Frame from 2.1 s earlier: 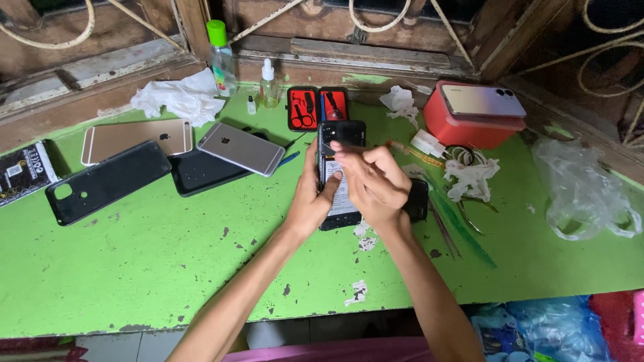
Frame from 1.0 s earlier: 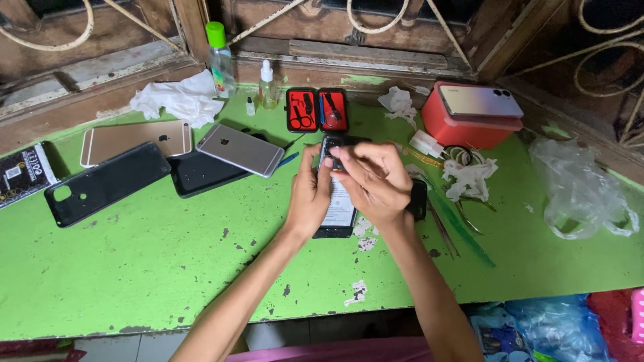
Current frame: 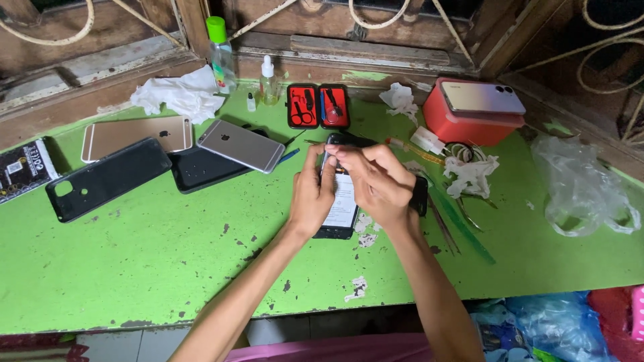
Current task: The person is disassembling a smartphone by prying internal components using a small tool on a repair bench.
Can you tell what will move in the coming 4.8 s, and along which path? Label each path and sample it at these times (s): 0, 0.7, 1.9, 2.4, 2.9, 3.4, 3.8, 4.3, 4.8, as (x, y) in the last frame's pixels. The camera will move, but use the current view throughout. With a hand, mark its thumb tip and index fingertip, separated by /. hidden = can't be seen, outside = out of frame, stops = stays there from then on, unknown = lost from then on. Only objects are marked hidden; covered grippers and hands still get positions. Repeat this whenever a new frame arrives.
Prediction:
opened black smartphone with white battery label: (340, 191) (346, 202) (339, 178) stops
small black precision screwdriver: (347, 162) (348, 178) (363, 140) (363, 160) (360, 164) (360, 165) (354, 164) (354, 163) (346, 167)
left hand: (334, 163)/(339, 154) (348, 177)/(351, 165) (329, 156)/(332, 143) (328, 155)/(331, 143) (328, 156)/(332, 142) (328, 156)/(332, 143) (328, 157)/(330, 142) (332, 159)/(335, 144) (328, 157)/(330, 140)
right hand: (342, 152)/(333, 154) (332, 161)/(334, 160) (360, 141)/(380, 123) (339, 154)/(354, 158) (339, 157)/(351, 161) (341, 157)/(352, 164) (340, 164)/(345, 171) (336, 159)/(348, 162) (335, 172)/(341, 184)

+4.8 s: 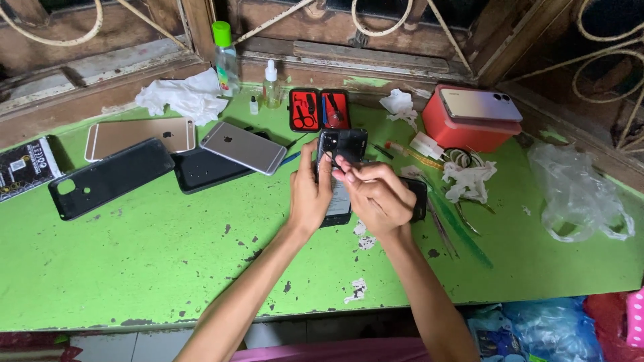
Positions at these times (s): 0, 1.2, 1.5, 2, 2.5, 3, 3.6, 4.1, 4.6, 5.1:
opened black smartphone with white battery label: (337, 179) (330, 171) (322, 164) (317, 162) (318, 163) (325, 172) (336, 187) (339, 195) (339, 200) (340, 200)
small black precision screwdriver: (348, 169) (359, 161) (346, 152) (338, 155) (336, 153) (336, 147) (356, 153) (360, 158) stops
left hand: (330, 160)/(332, 143) (319, 156)/(320, 142) (312, 155)/(308, 139) (309, 154)/(304, 137) (309, 154)/(304, 136) (313, 150)/(314, 134) (329, 159)/(334, 152) (337, 166)/(343, 160) stops
right hand: (338, 174)/(343, 185) (348, 157)/(356, 154) (356, 150)/(347, 144) (356, 162)/(346, 160) (353, 159)/(348, 161) (315, 144)/(314, 134) (333, 139)/(330, 128) (340, 143)/(332, 129) (333, 147)/(342, 141) (339, 144)/(343, 147)

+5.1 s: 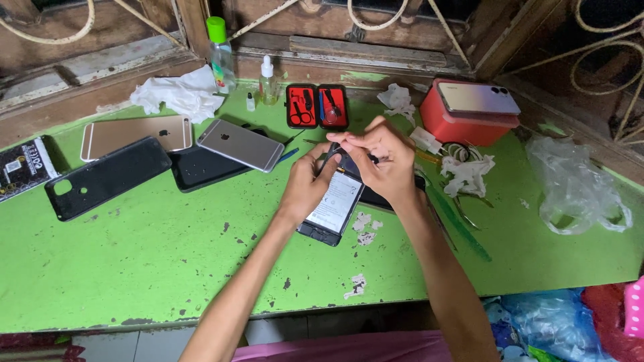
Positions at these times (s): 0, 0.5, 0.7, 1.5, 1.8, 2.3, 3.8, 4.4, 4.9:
opened black smartphone with white battery label: (339, 195) (340, 193) (343, 187) (341, 184) (340, 184) (341, 185) (337, 179) stops
small black precision screwdriver: (363, 154) (363, 153) (395, 116) (376, 136) (373, 138) (373, 130) (367, 157) (364, 160) (361, 164)
left hand: (336, 160)/(344, 158) (339, 163)/(345, 154) (340, 164)/(343, 150) (341, 157)/(345, 140) (340, 157)/(344, 139) (341, 159)/(343, 139) (333, 153)/(333, 132) (336, 158)/(333, 137) (337, 156)/(334, 131)
right hand: (338, 139)/(342, 142) (342, 141)/(339, 133) (387, 118)/(396, 102) (360, 135)/(372, 127) (361, 130)/(361, 116) (364, 131)/(373, 112) (354, 143)/(355, 135) (347, 142)/(345, 138) (339, 149)/(344, 146)

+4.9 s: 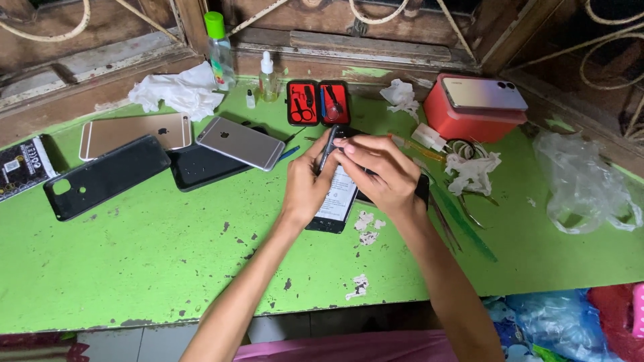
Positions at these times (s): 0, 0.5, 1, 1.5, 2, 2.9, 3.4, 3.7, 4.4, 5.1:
small black precision screwdriver: (362, 164) (351, 159) (348, 156) (351, 156) (366, 162) stops
right hand: (340, 149)/(345, 146) (346, 144)/(344, 140) (347, 144)/(337, 140) (347, 146)/(350, 140) (344, 146)/(350, 148) (347, 144)/(345, 141) (346, 149)/(358, 155) (355, 144)/(362, 155) (351, 143)/(358, 152) (338, 154)/(353, 155)

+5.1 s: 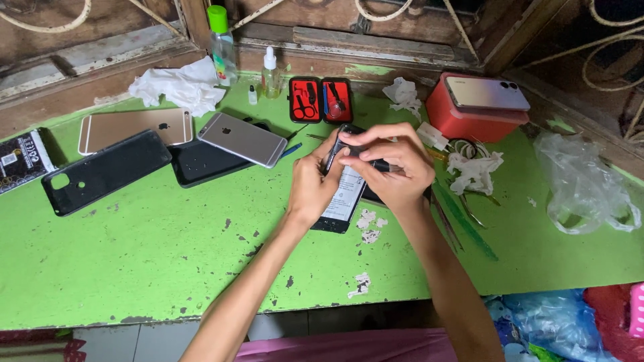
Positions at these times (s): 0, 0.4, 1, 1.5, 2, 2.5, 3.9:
small black precision screwdriver: (373, 161) (374, 157) (377, 157) (372, 162) (369, 162) (369, 158) (399, 126)
right hand: (343, 152)/(359, 153) (351, 144)/(363, 143) (357, 143)/(349, 136) (345, 150)/(352, 142) (355, 144)/(352, 143) (359, 141)/(345, 136) (389, 125)/(389, 112)

